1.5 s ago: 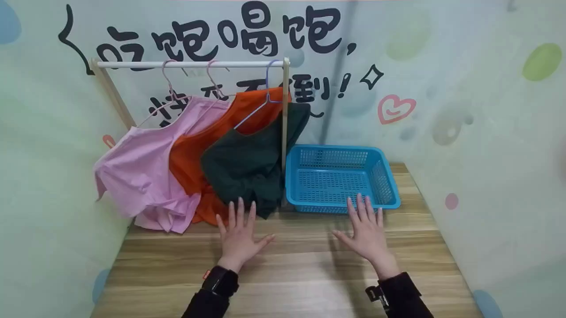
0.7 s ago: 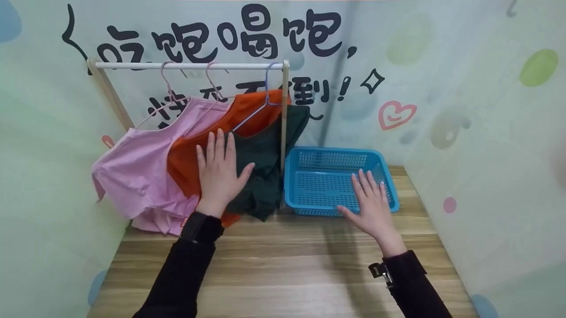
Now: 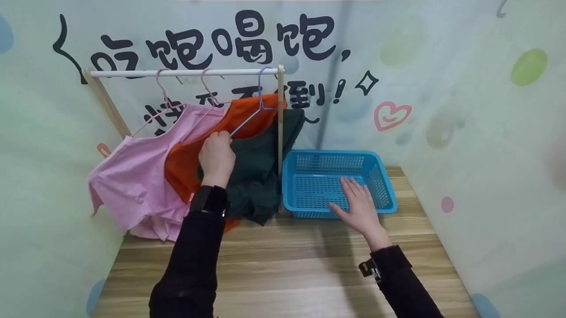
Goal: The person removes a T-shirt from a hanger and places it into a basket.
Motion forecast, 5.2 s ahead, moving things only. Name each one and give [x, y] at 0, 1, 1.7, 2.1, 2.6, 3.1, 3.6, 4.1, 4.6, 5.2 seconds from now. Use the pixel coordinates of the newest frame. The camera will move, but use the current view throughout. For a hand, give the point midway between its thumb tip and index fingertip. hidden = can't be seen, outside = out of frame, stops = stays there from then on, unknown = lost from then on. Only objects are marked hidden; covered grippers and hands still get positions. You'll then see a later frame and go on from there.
dark green T-shirt: [252, 170] [231, 189] [231, 204] [250, 208] [254, 214] [257, 217] [266, 210] [267, 219] [270, 230] [270, 235]
blue hanger: [261, 111] [212, 149] [210, 169] [237, 164] [243, 171] [246, 174] [236, 170] [256, 175] [263, 177] [253, 153]
left hand: [228, 135] [176, 170] [166, 177] [192, 167] [220, 159] [245, 167] [225, 162] [242, 165] [252, 163] [230, 149]
right hand: [335, 185] [327, 188] [316, 180] [319, 172] [325, 178] [326, 179] [357, 178] [337, 187] [321, 195] [318, 210]

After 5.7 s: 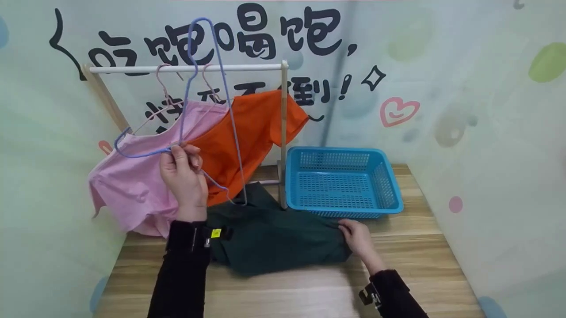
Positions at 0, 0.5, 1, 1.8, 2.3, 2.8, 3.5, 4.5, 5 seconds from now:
blue hanger: [208, 133] [210, 141] [220, 139] [238, 113] [251, 124] stops
left hand: [181, 138] [186, 138] [205, 130] [229, 91] [244, 105] [232, 108] [217, 142] [209, 186] [218, 196]
right hand: [338, 218] [358, 209] [362, 208] [362, 214] [362, 216] [367, 211] [294, 222] [279, 236] [290, 217]

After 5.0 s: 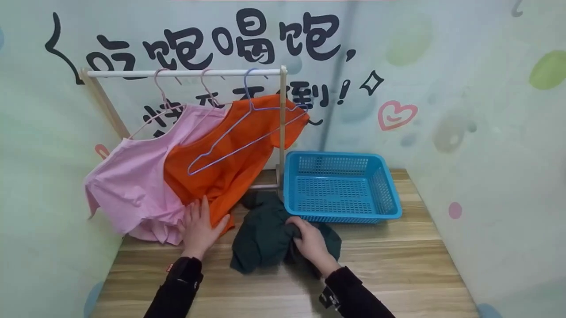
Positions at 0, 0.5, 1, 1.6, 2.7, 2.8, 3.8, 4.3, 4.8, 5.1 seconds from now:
dark green T-shirt: [279, 235] [282, 218] [334, 168] [343, 183] stops
orange T-shirt: [225, 159] [225, 159] [225, 159] [225, 159] [225, 159] [225, 159] [259, 149] [249, 155] [249, 162] [249, 179]
pink hanger: [212, 106] [212, 106] [212, 106] [212, 106] [212, 106] [212, 106] [241, 103] [228, 100] [217, 107] [218, 134]
left hand: [215, 201] [213, 201] [203, 196] [190, 172] [192, 129] [193, 130] [194, 130] [189, 130] [182, 140] [183, 160]
right hand: [288, 222] [303, 195] [356, 148] [361, 163] [355, 196] [353, 197] [357, 192] [356, 193] stops

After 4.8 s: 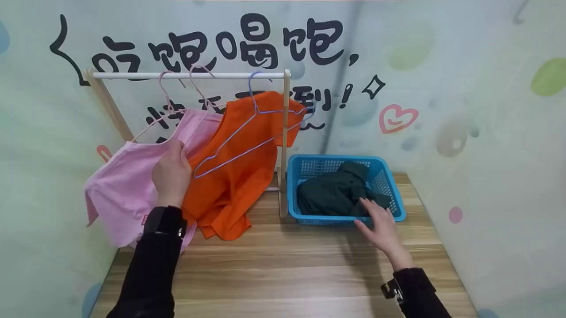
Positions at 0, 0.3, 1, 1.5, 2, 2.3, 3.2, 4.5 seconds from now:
orange T-shirt: [234, 166] [236, 176] [233, 193] [230, 204] [231, 206] [237, 208] [267, 219] [269, 211]
pink hanger: [208, 109] [209, 131] [201, 173] [200, 199] [228, 207] [241, 201] [296, 197] [321, 186]
left hand: [182, 142] [182, 162] [180, 201] [182, 224] [194, 221] [202, 212] [248, 196] [227, 178]
right hand: [356, 204] [356, 205] [351, 207] [350, 208] [339, 205] [331, 198] [299, 190] [333, 178]

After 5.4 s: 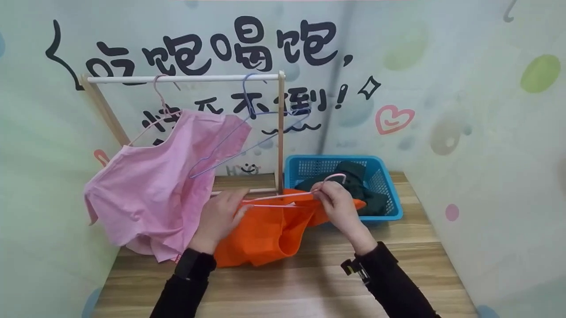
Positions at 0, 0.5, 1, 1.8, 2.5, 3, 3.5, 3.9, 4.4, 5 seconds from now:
orange T-shirt: [270, 227] [268, 227] [280, 220] [302, 221] [295, 233] stops
pink hanger: [302, 197] [299, 191] [289, 188] [246, 168] [210, 154] [166, 149] [179, 134] [205, 120] [226, 124] [229, 131]
left hand: [248, 191] [240, 196] [226, 195] [189, 199] [164, 197] [132, 200] [143, 184] [162, 161] [179, 156] [180, 157]
right hand: [312, 185] [315, 182] [349, 168] [377, 163] [344, 215] [347, 217] [351, 214] [352, 212] [326, 204] [287, 229]

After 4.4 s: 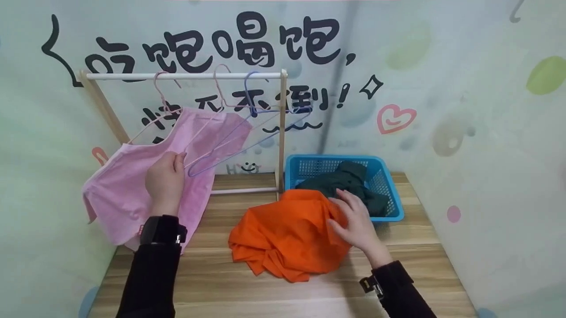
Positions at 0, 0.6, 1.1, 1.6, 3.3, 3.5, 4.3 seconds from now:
orange T-shirt: [292, 234] [292, 234] [295, 231] [297, 231] [349, 171] [345, 187] [345, 183]
left hand: [179, 153] [180, 154] [176, 176] [190, 193] [198, 209] [196, 209] [167, 176]
right hand: [328, 204] [287, 229] [282, 249] [286, 253] [364, 135] [351, 163] [349, 183]

